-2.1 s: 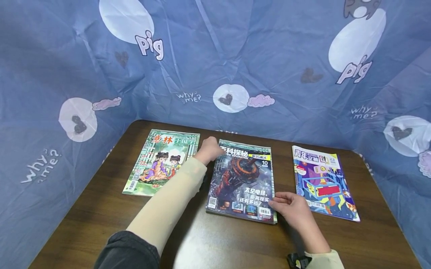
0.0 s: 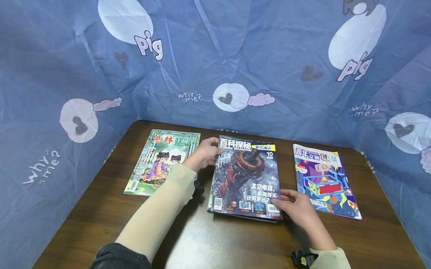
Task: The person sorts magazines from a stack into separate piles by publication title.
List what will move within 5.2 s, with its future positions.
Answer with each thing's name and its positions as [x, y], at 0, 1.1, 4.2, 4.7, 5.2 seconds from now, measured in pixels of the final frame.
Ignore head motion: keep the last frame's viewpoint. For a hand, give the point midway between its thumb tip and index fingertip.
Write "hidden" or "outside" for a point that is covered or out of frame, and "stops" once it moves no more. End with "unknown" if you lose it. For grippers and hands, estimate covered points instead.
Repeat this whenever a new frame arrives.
dark science magazine: [246, 176] [273, 189] [339, 245] [336, 244] [323, 244]
left hand: [222, 146] [239, 155] [288, 216] [287, 199] [269, 178]
right hand: [270, 192] [291, 207] unknown

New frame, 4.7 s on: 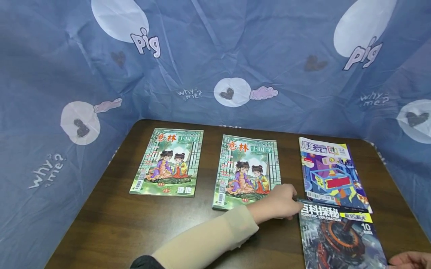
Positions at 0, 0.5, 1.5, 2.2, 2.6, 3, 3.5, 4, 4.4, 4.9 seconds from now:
dark science magazine: [342, 247] [355, 253] stops
left hand: [292, 196] [274, 174] [226, 159] [217, 163] [216, 163] [218, 165] [219, 169] [220, 169] [220, 167] [222, 165]

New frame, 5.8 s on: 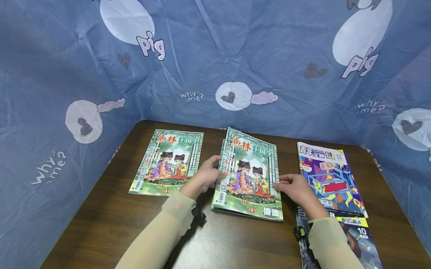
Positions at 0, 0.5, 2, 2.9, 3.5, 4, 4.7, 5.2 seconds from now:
green illustrated magazine: [249, 173] [250, 168] [230, 164] [207, 163] [191, 162] [182, 162] [178, 163] [178, 163]
left hand: [223, 164] [223, 160] [202, 157] [180, 157] [167, 157] [159, 158] [154, 159] [153, 160]
right hand: [271, 179] [272, 174] [251, 168] [229, 164] [215, 162] [204, 163] [199, 166] [199, 168]

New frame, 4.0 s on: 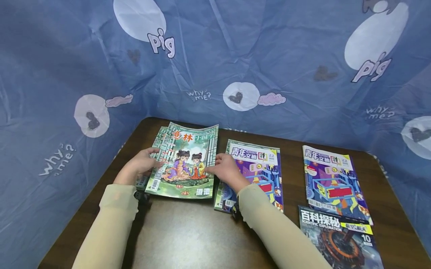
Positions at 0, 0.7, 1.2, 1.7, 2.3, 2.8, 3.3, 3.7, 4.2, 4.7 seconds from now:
left hand: [163, 156] [158, 156] [158, 157] [158, 158] [157, 159] [167, 152] [185, 153] [199, 155] [209, 160] [215, 164]
right hand: [208, 162] [203, 165] [203, 167] [205, 168] [208, 165] [214, 161] [230, 158] [245, 158] [270, 163] [280, 168]

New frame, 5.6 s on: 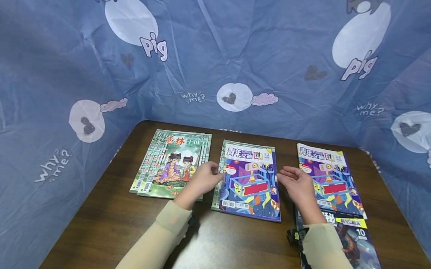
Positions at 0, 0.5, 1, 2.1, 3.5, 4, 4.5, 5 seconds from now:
purple illustrated magazine: [250, 181] [250, 181] [250, 181] [251, 180] [252, 178] [253, 174] [258, 171] [262, 171]
left hand: [220, 168] [222, 168] [223, 168] [226, 169] [228, 172] [230, 169] [233, 167] [237, 167]

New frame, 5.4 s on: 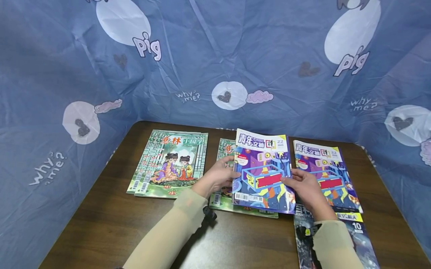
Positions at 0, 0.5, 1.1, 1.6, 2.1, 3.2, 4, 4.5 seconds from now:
purple illustrated magazine: [263, 169] [272, 169] [294, 167] [303, 168] [310, 170] [323, 172] [332, 173] [332, 175]
left hand: [237, 165] [245, 164] [267, 160] [274, 161] [278, 162] [293, 165] [303, 167] unknown
right hand: [280, 171] [289, 172] [310, 171] [317, 172] [323, 174] [336, 175] [344, 175] [344, 177]

